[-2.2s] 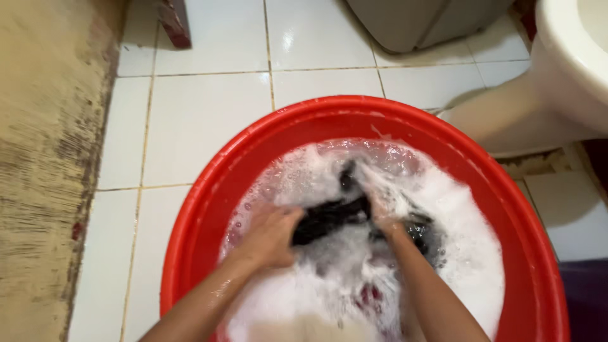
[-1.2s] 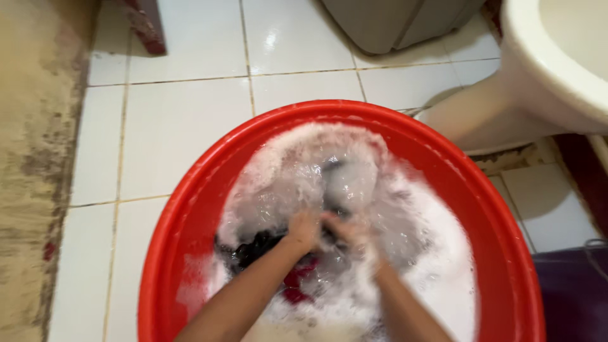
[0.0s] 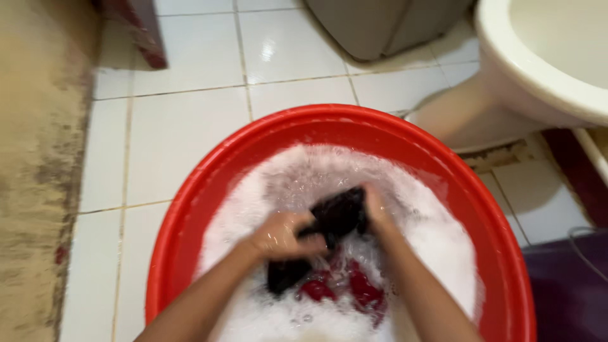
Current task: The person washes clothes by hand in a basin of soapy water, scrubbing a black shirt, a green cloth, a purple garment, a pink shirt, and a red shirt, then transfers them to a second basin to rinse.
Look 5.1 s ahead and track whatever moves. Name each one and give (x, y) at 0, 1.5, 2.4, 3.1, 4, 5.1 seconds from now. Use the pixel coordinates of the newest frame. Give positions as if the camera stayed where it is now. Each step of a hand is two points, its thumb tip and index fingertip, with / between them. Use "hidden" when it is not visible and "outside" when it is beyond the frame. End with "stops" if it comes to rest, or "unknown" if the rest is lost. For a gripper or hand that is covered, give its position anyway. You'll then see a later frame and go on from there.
black shirt: (328, 220) (369, 191) (361, 221) (341, 218) (347, 190) outside
left hand: (321, 246)/(311, 230) (278, 175)/(280, 161) (323, 238)/(309, 206) (323, 218)/(333, 178) (327, 185)/(320, 151) outside
right hand: (350, 182)/(353, 185) (515, 157)/(487, 153) (434, 217)/(388, 187) (393, 190)/(355, 197) (399, 157)/(384, 154) (525, 195)/(477, 185)

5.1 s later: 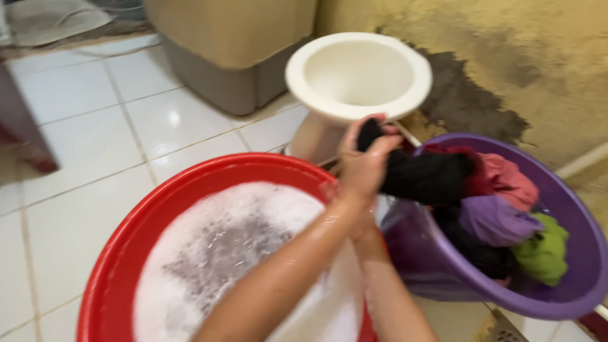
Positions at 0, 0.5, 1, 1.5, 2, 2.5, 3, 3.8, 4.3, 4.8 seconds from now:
black shirt: (418, 174) (515, 193) hidden hidden hidden hidden hidden hidden hidden hidden
red shirt with black trim: (265, 294) (265, 294) (265, 294) (265, 294) (227, 263) (206, 275) (208, 251) (223, 235) (245, 293) (220, 250)
left hand: (395, 140)/(386, 123) (457, 216)/(466, 207) (250, 320)/(252, 291) (240, 331)/(240, 304) (233, 314)/(218, 290) (248, 298)/(225, 278) (212, 270)/(198, 248) (220, 327)/(213, 311) (231, 278)/(222, 271) (217, 273)/(208, 252)
right hand: (358, 184)/(330, 188) (328, 219)/(317, 221) (260, 293)/(264, 281) (274, 260)/(286, 235) (255, 262)/(254, 249) (233, 291)/(233, 268) (264, 225)/(270, 220) (261, 284)/(264, 281) (231, 255)/(237, 244) (258, 232)/(263, 221)

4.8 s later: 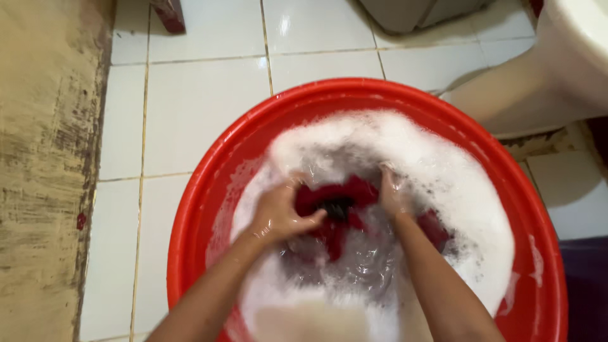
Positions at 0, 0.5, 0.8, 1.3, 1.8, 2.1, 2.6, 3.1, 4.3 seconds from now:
red shirt with black trim: (338, 204) (349, 234) (333, 195) (343, 231) (334, 236) (331, 220) (326, 210) (336, 235) (307, 252)
left hand: (321, 225)/(315, 196) (340, 254)/(332, 226) (317, 213)/(297, 166) (349, 253)/(330, 234) (348, 240)/(321, 188) (331, 241)/(319, 222) (328, 236)/(300, 192) (328, 256)/(317, 239) (317, 247)/(315, 200)
right hand: (364, 190)/(372, 179) (340, 208)/(339, 195) (375, 181)/(377, 172) (343, 235)/(343, 204) (385, 182)/(395, 168) (318, 232)/(325, 216) (367, 196)/(378, 180) (374, 210)/(378, 201) (382, 219)/(389, 210)

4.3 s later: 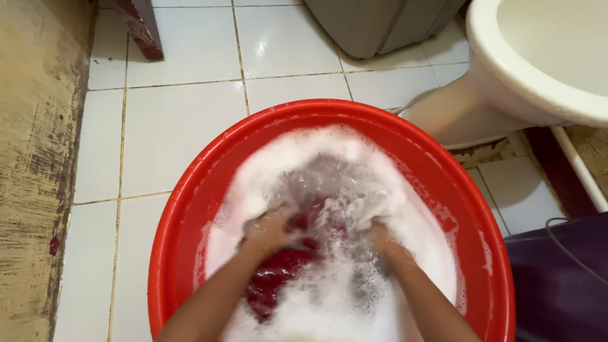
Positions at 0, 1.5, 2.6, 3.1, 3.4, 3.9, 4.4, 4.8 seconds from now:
red shirt with black trim: (290, 256) (339, 188) (350, 183) (343, 189) (355, 181) (333, 201) (388, 216) (375, 280)
left hand: (299, 250)/(296, 206) (322, 164)/(346, 164) (314, 180)/(323, 174) (311, 181)/(288, 156) (305, 190)/(301, 167) (292, 169)/(314, 168) (414, 286)/(440, 277) (391, 338)/(409, 331)
right hand: (359, 222)/(366, 213) (374, 190)/(370, 183) (411, 181)/(379, 159) (412, 199)/(360, 178) (376, 194)/(373, 166) (343, 214)/(361, 193) (366, 186)/(363, 196) (357, 253)/(361, 254)

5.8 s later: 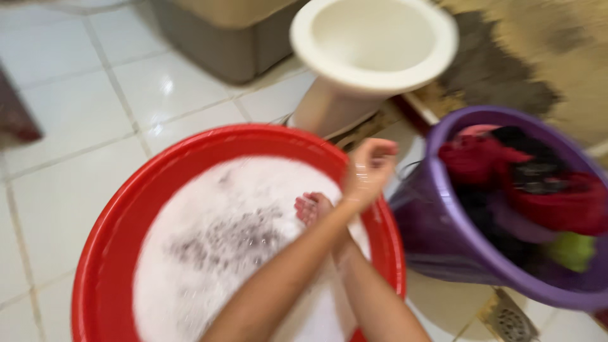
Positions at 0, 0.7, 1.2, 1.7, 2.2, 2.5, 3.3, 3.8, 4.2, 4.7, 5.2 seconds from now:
red plastic basin: (239, 252) (239, 252) (239, 252) (239, 252) (129, 336) outside outside outside (151, 287) (182, 262) (174, 275)
left hand: (388, 161)/(389, 148) (226, 281)/(231, 274) outside outside outside outside outside outside outside (214, 318)/outside (288, 159)/(271, 205)
right hand: (313, 192)/(306, 196) (320, 246)/(320, 235) outside (325, 312)/(323, 303) outside outside outside outside outside outside outside/(325, 334)

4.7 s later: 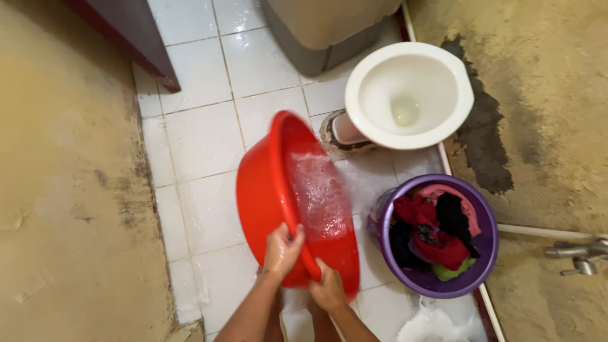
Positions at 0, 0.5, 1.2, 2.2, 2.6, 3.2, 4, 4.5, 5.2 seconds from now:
red shirt with black trim: (438, 244) (438, 244) (438, 244) (438, 244) (384, 234) (284, 207) stops
red plastic basin: (298, 204) (294, 207) (285, 192) stops
dark red garment: (414, 211) (414, 211) (414, 211) (414, 211) (414, 211) (401, 214) (408, 218) (301, 232) (301, 232)
left hand: (303, 226)/(298, 236) (350, 187)/(339, 198) (272, 229)/(274, 232) (342, 233)/(342, 229) (324, 268)/(322, 270) (352, 240)/(354, 239) (346, 239)/(348, 240) (316, 273)/(313, 271) (434, 265)/(412, 226)
right hand: (313, 276)/(310, 259) (350, 253)/(341, 245) (307, 262)/(303, 247) (405, 253)/(429, 232) (382, 241)/(397, 222) (408, 232)/(418, 209) (415, 235)/(424, 226) (353, 253)/(360, 235) (433, 246)/(466, 232)

